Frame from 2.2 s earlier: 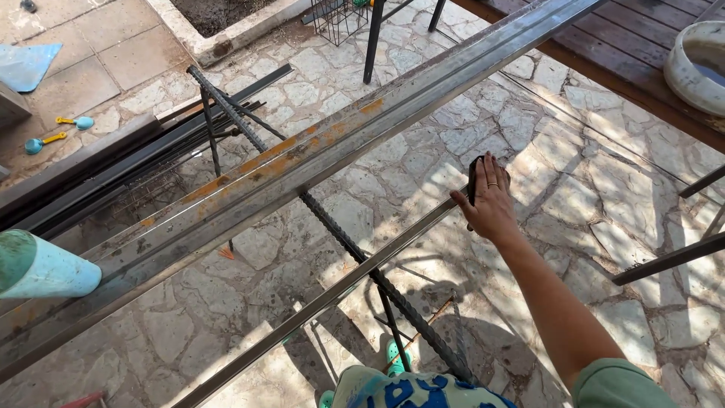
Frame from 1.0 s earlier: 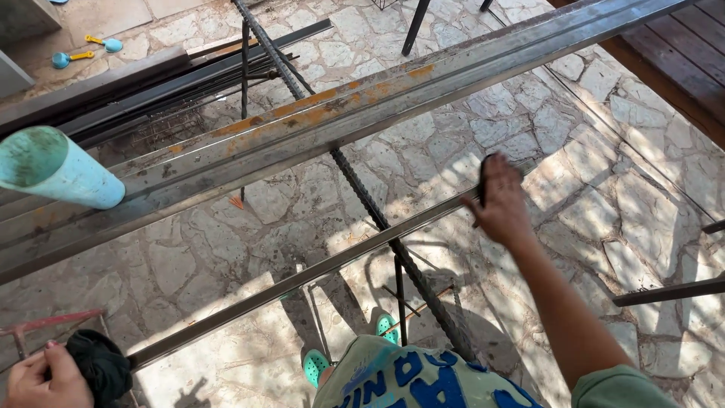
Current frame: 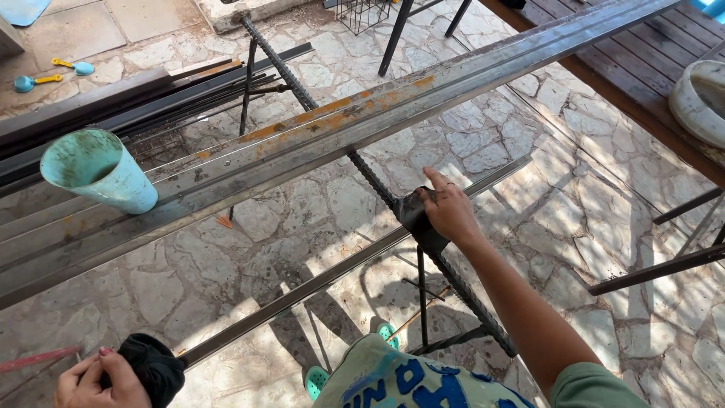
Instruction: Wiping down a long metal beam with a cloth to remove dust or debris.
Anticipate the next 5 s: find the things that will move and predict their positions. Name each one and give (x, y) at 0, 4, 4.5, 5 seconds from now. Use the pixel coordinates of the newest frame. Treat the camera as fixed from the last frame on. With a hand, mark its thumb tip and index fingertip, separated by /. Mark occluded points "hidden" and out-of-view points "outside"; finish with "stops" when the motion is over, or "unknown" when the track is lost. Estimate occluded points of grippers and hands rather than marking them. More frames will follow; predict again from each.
black sandpaper sheet: (420, 219) (452, 216) (461, 205) (493, 190)
dark crumpled cloth: (151, 368) hidden hidden (109, 385)
right hand: (415, 191)/(419, 170) (398, 230)/(419, 186) (414, 214)/(430, 178) (455, 182)/(473, 156)

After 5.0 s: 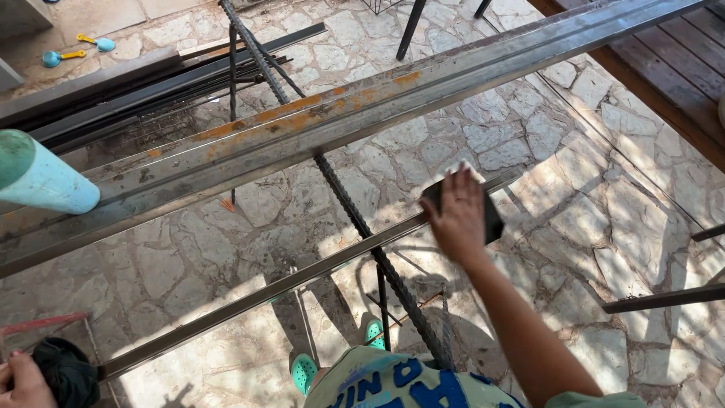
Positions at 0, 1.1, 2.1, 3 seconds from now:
black sandpaper sheet: (464, 211) (375, 224) (248, 295) (320, 255)
dark crumpled cloth: (66, 372) (91, 367) (96, 367) (98, 366)
left hand: (8, 338)/(19, 348) (40, 348)/(54, 348) (54, 345)/(69, 348) (50, 344)/(67, 347)
right hand: (420, 200)/(449, 169) (328, 212)/(383, 189) (192, 319)/(254, 260) (277, 261)/(333, 227)

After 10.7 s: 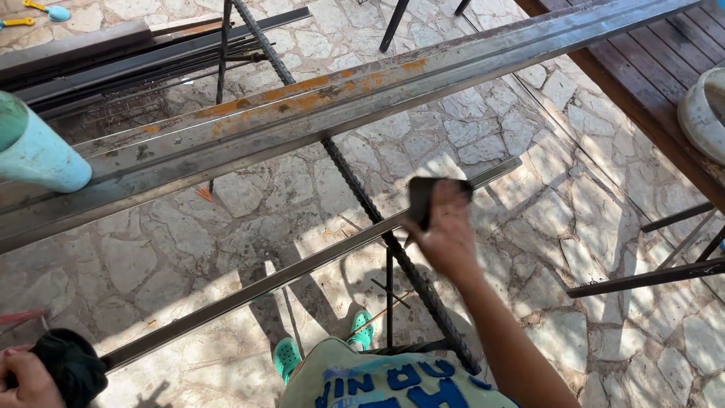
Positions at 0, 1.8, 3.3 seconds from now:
black sandpaper sheet: (436, 201) (195, 339) hidden
dark crumpled cloth: (70, 365) outside (380, 244)
left hand: (11, 352)/(37, 349) outside/(198, 407) (319, 287)/(288, 234)
right hand: (400, 225)/(438, 184) outside/(196, 313) (375, 255)/(358, 234)

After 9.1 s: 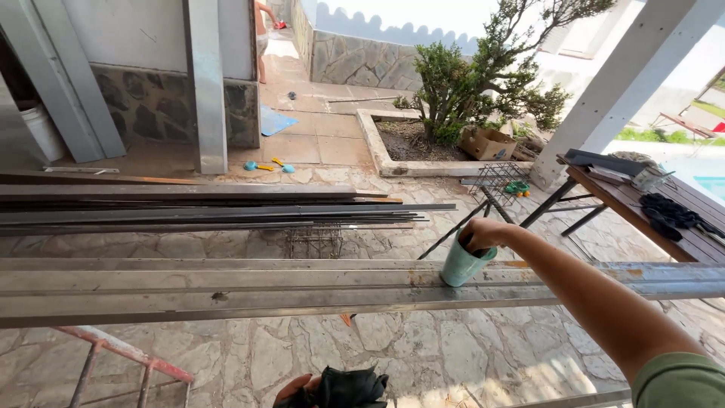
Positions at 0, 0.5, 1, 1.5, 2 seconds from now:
black sandpaper sheet: (472, 244) (465, 247) (458, 251) hidden hidden
dark crumpled cloth: (343, 389) (341, 400) outside outside outside
left hand: (301, 393)/(309, 374) outside/(307, 382) outside/(302, 388) outside/(300, 396) outside/(299, 396)
right hand: (466, 250)/(459, 244) (462, 262)/(459, 261) (466, 257)/(450, 258) (456, 262)/(449, 264) (461, 255)/(452, 259)

